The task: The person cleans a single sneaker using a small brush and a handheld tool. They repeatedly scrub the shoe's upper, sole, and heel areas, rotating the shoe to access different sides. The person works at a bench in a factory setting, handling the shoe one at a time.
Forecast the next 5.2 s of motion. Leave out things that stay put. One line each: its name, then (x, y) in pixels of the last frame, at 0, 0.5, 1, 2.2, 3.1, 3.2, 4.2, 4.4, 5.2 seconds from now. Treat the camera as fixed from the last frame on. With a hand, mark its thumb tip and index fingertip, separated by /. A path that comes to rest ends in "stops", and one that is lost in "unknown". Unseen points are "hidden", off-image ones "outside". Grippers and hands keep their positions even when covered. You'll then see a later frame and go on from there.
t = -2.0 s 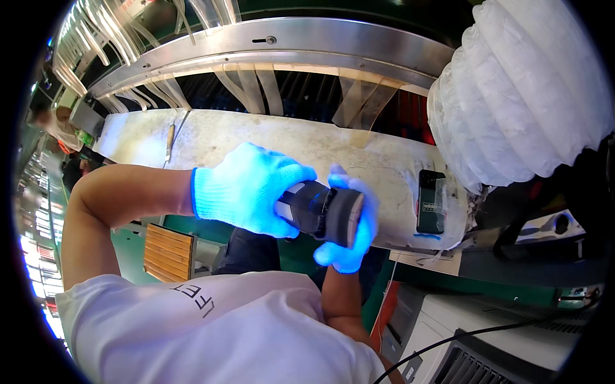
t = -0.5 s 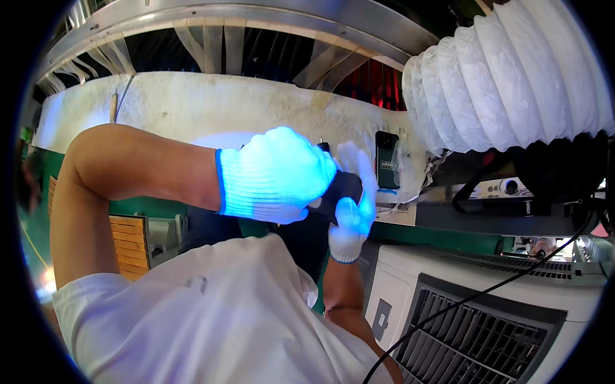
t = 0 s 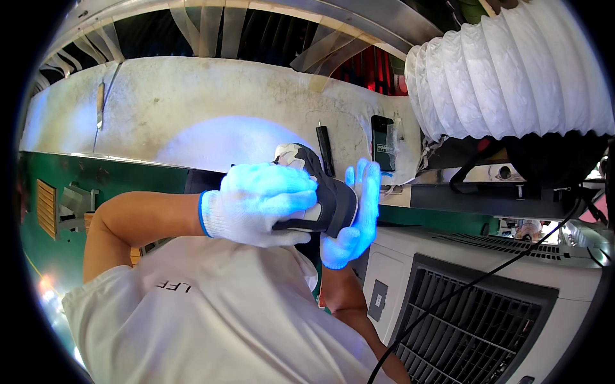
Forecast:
grey and black sneaker with sole: (319, 197) (306, 201) (245, 156) (243, 152) (226, 152) (224, 152) (225, 151) (228, 153) (233, 144)
black-handled knife tool: (326, 154) (326, 154) (321, 136) (300, 145) (281, 144) (280, 144) (294, 154) (297, 158) (316, 178)
left hand: (302, 231)/(317, 196) (285, 220)/(300, 180) (228, 196)/(211, 108) (232, 200)/(254, 126) (217, 195)/(207, 121) (217, 192)/(206, 120) (221, 178)/(198, 103) (228, 181)/(201, 106) (237, 131)/(228, 98)
right hand: (357, 234)/(372, 170) (309, 227)/(338, 185) (309, 139)/(331, 123) (346, 115)/(317, 127) (317, 109)/(290, 120) (315, 109)/(288, 120) (334, 122)/(308, 129) (320, 123)/(296, 132) (332, 143)/(325, 150)

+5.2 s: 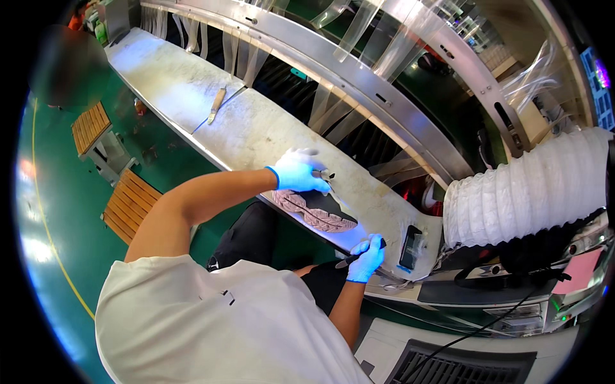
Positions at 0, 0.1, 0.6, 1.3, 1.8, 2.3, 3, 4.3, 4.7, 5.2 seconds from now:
grey and black sneaker with sole: (315, 204) (318, 213) (346, 210) (334, 209) (333, 211) (332, 211) (331, 213) (339, 208) (335, 208) (325, 208)
black-handled knife tool: (359, 254) (361, 255) (380, 229) (374, 214) (360, 222) (359, 219) (358, 223) (356, 215) (359, 231) (363, 216)
left hand: (326, 195)/(324, 170) (336, 211)/(342, 185) (318, 208)/(335, 179) (319, 223)/(338, 194) (314, 224)/(336, 195) (319, 229)/(338, 198) (320, 233)/(337, 200) (333, 237)/(340, 207) (331, 238)/(340, 205) (311, 224)/(320, 180)
right hand: (378, 234)/(371, 237) (377, 233)/(371, 237) (375, 213)/(370, 218) (369, 203)/(365, 212) (385, 205)/(376, 209) (386, 206)/(375, 207) (388, 206)/(374, 209) (380, 198)/(372, 202) (359, 203)/(356, 208) (342, 208)/(350, 200)

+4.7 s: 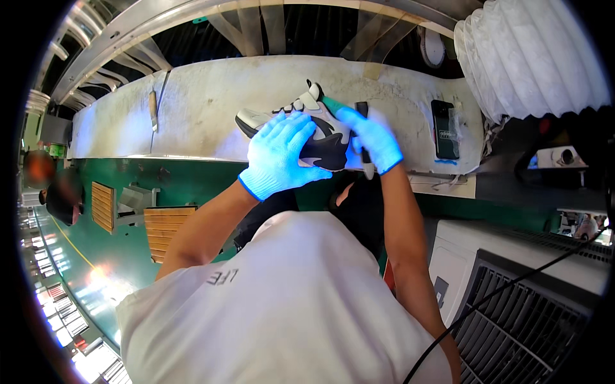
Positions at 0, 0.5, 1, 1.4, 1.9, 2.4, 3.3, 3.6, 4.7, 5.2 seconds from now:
grey and black sneaker with sole: (309, 132) (300, 136) (304, 134) (303, 131) (303, 137) (300, 147) (294, 180) (291, 184) (295, 143) (309, 107)
black-handled knife tool: (364, 139) (353, 123) (363, 121) (357, 141) (350, 157) (348, 161) (351, 147) (333, 144) (374, 138) (354, 147)
left hand: (327, 169)/(312, 125) (295, 165)/(275, 110) (323, 155)/(284, 110) (320, 152)/(283, 110) (313, 157)/(280, 106) (317, 174)/(279, 110) (290, 190)/(286, 172) (286, 191)/(285, 180) (301, 154)/(279, 108) (297, 134)/(295, 82)
right hand: (345, 106)/(347, 112) (318, 127)/(330, 109) (343, 111)/(344, 105) (377, 107)/(366, 117) (367, 119)/(357, 131) (355, 122)/(349, 129) (334, 135)/(325, 142) (315, 137)/(311, 148) (361, 113)/(365, 116) (332, 141)/(341, 136)

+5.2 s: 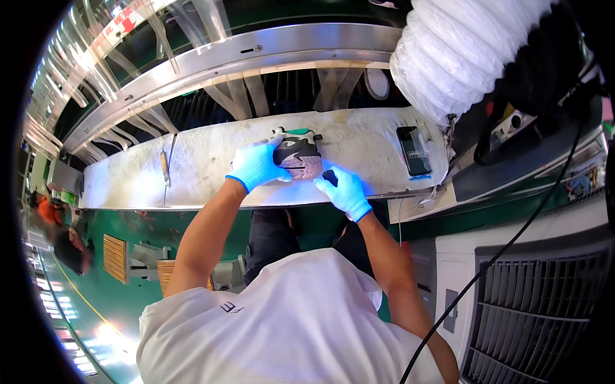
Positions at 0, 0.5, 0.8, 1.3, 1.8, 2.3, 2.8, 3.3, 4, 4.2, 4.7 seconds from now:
grey and black sneaker with sole: (293, 156) (293, 157) (293, 162) (305, 153) outside outside outside outside outside outside hidden
black-handled knife tool: (334, 182) (335, 184) (360, 167) (363, 171) (366, 176) stops
sneaker upper on green last: (377, 84) (377, 84) (377, 84) (377, 84) (377, 84) (370, 102) (362, 123) (353, 148) (271, 180) stops
black and pink shoe sole: hidden outside outside outside outside outside outside outside outside outside (315, 172)
left hand: (286, 179)/(279, 137) (286, 182)/(279, 142) (290, 184)/(282, 153) (266, 183)/(237, 155) (274, 182)/(263, 170) (272, 182)/(260, 171) (269, 183)/(257, 172) (282, 181)/(272, 166) (292, 192)/(257, 171) (290, 196)/(254, 174) (287, 205)/(254, 178)
right hand: (316, 181)/(324, 177) (323, 185)/(332, 178) (347, 165)/(359, 148) (337, 161)/(328, 149) outside (316, 108)/(318, 92) (368, 87)/(374, 87) (366, 157)/(366, 145) (379, 3)/(390, 5) (351, 6)/(357, 3) (323, 228)/(322, 212)

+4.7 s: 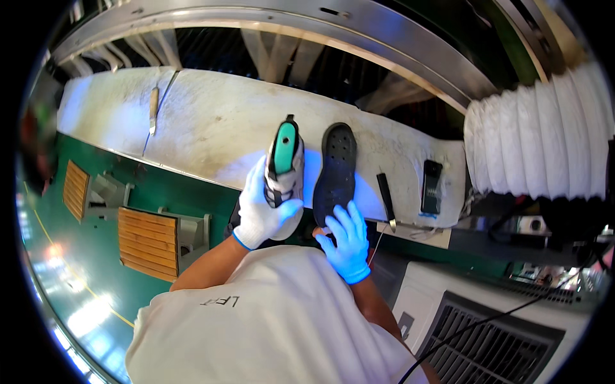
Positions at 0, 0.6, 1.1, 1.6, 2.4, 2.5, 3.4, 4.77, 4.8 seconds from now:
sneaker upper on green last: (284, 175) (317, 180) (332, 224) (327, 247) (337, 244) (339, 242) (352, 230) (332, 217) (331, 218)
black and pink shoe sole: (335, 175) (361, 213) (332, 255) (328, 271) (335, 272) (334, 272) (314, 270) (291, 242) (291, 243)
left hand: (296, 203)/(266, 159) (310, 206)/(317, 173) (321, 230)/(329, 230) (311, 269)/(308, 260) (330, 277)/(307, 268) (328, 278)/(308, 262) (302, 256)/(308, 223) (297, 253)/(297, 218) (296, 252)/(296, 216)
right hand: (322, 234)/(329, 219) (352, 233)/(362, 227) (349, 243)/(358, 231) (333, 268)/(345, 256) (327, 271)/(345, 270) (327, 269)/(343, 269) (288, 261)/(320, 229) (265, 241)/(310, 212) (267, 241)/(312, 213)

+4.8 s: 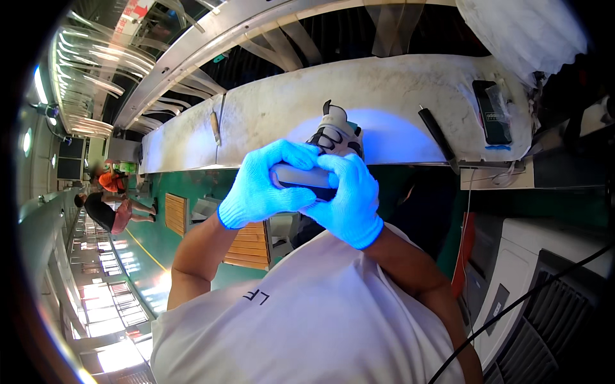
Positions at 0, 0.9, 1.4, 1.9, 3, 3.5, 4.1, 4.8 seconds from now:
sneaker upper on green last: (324, 154) (317, 144) (312, 138) (307, 138) (317, 136) (309, 135) (318, 127) (355, 145)
black and pink shoe sole: (309, 192) (308, 177) (300, 169) (294, 166) (306, 159) (305, 161) (299, 155) (352, 182)
left hand: (311, 199)/(308, 165) (300, 188)/(290, 152) (279, 173)/(276, 142) (272, 162)/(280, 130) (286, 171)/(295, 131) (296, 156)/(296, 124) (323, 155)/(309, 135) (332, 178)/(333, 129)
right hand: (293, 197)/(322, 159) (300, 190)/(325, 148) (303, 186)/(321, 146) (298, 178)/(311, 136) (317, 171)/(335, 132) (310, 172)/(328, 126) (311, 169)/(330, 128) (359, 185)/(389, 148)

